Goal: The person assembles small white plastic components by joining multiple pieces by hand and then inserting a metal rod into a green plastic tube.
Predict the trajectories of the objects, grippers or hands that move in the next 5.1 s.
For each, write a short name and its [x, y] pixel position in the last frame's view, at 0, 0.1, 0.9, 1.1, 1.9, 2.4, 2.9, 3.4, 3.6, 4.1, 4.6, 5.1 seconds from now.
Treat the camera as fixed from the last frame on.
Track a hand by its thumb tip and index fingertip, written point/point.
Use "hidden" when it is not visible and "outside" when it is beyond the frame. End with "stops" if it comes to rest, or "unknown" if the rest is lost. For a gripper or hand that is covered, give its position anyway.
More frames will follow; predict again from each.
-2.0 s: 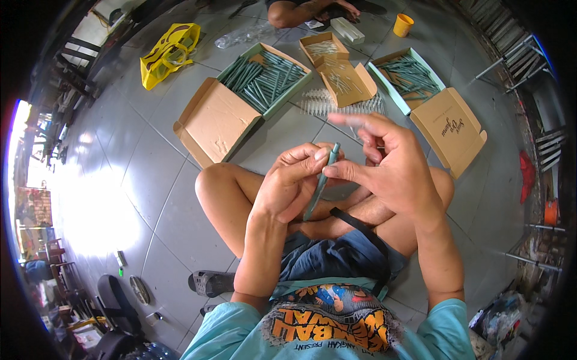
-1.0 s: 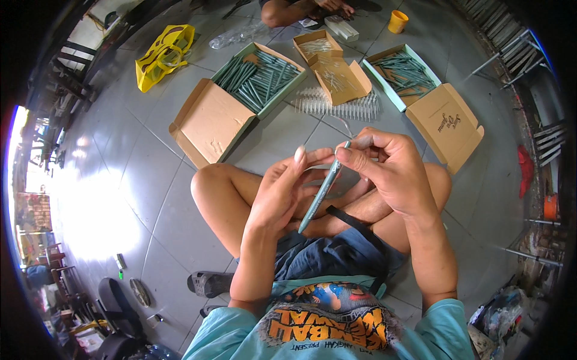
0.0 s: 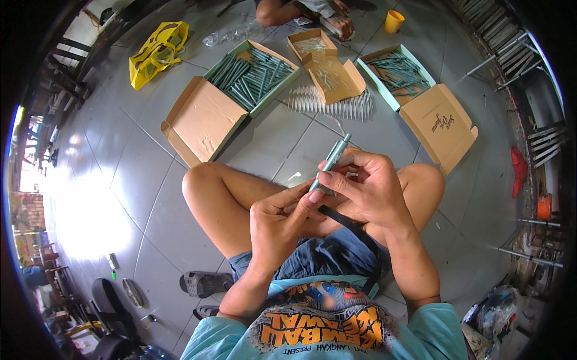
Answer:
green plastic click pen: [328, 166] [327, 167] [332, 175] [332, 166] [327, 165] [328, 162] [325, 159] [330, 157] [331, 156] [327, 154] [325, 160] [327, 173]
left hand: [317, 193]/[314, 182] [316, 195]/[313, 182] [322, 196]/[324, 190] [321, 192]/[330, 193] [314, 186]/[331, 189] [319, 185]/[328, 180] [319, 182]/[327, 180] [317, 189]/[331, 195] [318, 186]/[330, 194] [322, 188]/[326, 186] [317, 193]/[325, 196] [321, 205]/[326, 207]
right hand: [323, 176]/[322, 171] [323, 174]/[322, 175] [361, 134]/[336, 172] [321, 177]/[324, 183] [341, 144]/[321, 175] [340, 138]/[322, 171] [326, 154]/[317, 168] [333, 146]/[320, 165] [334, 146]/[321, 157] [325, 154]/[318, 172] [317, 173]/[318, 184] [330, 154]/[325, 180]

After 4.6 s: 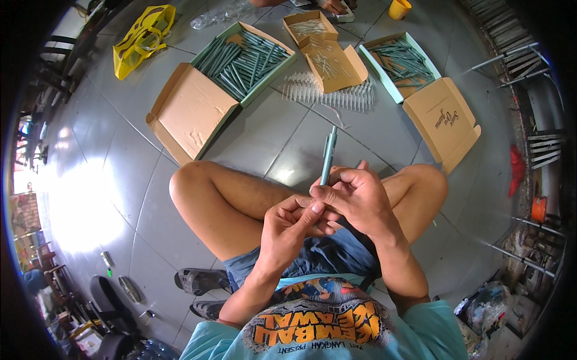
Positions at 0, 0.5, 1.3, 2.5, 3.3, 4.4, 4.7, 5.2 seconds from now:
green plastic click pen: [326, 167] [328, 181] [323, 183] [328, 175] [328, 185] [328, 174] stops
left hand: [317, 205]/[326, 206] [320, 218]/[325, 217] [309, 207]/[328, 215] [320, 207]/[322, 209] [323, 218]/[331, 218] [324, 208]/[327, 209] stops
right hand: [318, 185]/[317, 194] [333, 160]/[326, 188] [323, 193]/[307, 204] [326, 166]/[330, 144] [358, 142]/[336, 156] [326, 173]/[315, 188] [324, 191]/[312, 184] [329, 177]/[314, 182]

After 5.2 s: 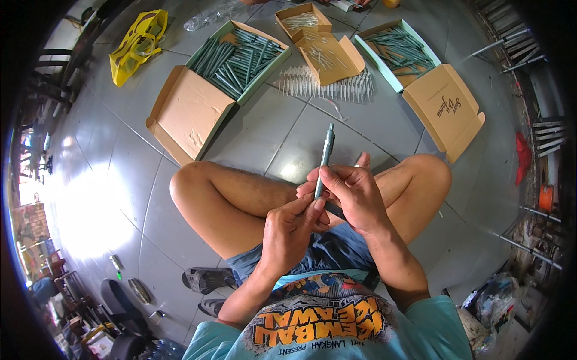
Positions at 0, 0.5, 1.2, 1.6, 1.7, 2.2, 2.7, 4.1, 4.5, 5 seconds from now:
green plastic click pen: [324, 166] [323, 166] [324, 166] [326, 166] [324, 167] [324, 171] [326, 166] [330, 167] [336, 171] [330, 178]
left hand: [321, 201]/[323, 208] [319, 200]/[320, 211] [324, 201]/[326, 207] [325, 203]/[320, 204] [324, 205]/[318, 204] [327, 208]/[323, 205] [325, 202]/[320, 194] [323, 206]/[333, 203] [325, 210]/[329, 210] [320, 215]/[329, 216]
right hand: [323, 172]/[309, 177] [322, 185]/[309, 178] [326, 183]/[310, 177] [325, 181]/[311, 179] [324, 179]/[310, 180] [329, 164]/[313, 182] [322, 180]/[309, 176] [320, 195]/[316, 170] [330, 176]/[320, 185] [350, 141]/[327, 156]

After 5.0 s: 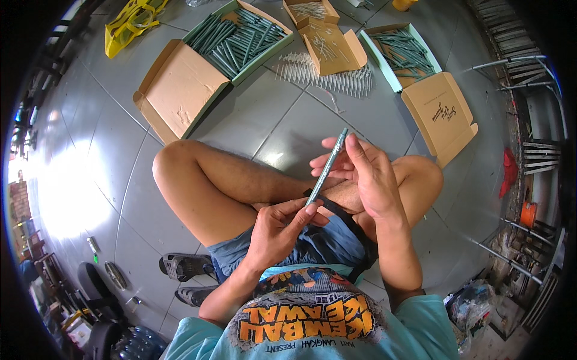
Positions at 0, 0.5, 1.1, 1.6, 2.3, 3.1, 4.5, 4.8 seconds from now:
green plastic click pen: [327, 168] [334, 161] [307, 180] [291, 186] [283, 187] [265, 210] [267, 183] [270, 173]
left hand: [314, 206]/[322, 208] [300, 201]/[303, 188] [265, 178]/[274, 169] [247, 167]/[267, 155] [235, 153]/[266, 149] [235, 163]/[267, 154] [222, 154]/[245, 151] [238, 151]/[259, 134]
right hand: [355, 132]/[326, 145] [354, 136]/[342, 139] [338, 178]/[336, 185] [306, 205]/[315, 193] [303, 215]/[298, 199] [279, 274]/[264, 242] [282, 209]/[286, 201] [285, 204]/[283, 208]

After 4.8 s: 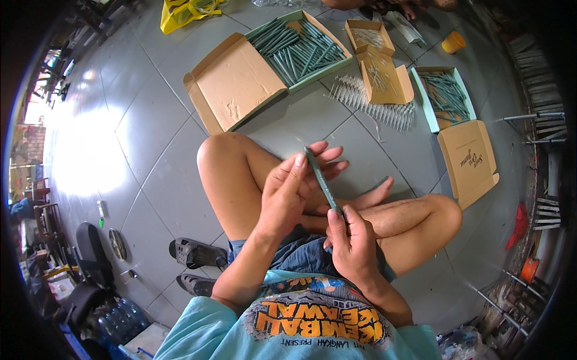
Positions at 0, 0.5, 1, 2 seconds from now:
green plastic click pen: [324, 184] [326, 181] [312, 170] [309, 173]
left hand: [302, 158]/[323, 147] [319, 181]/[341, 177] [300, 160]/[324, 156] [299, 160]/[327, 156]
right hand: [329, 215]/[324, 219] [318, 224]/[318, 208] [329, 231]/[333, 199] [339, 226]/[337, 197]

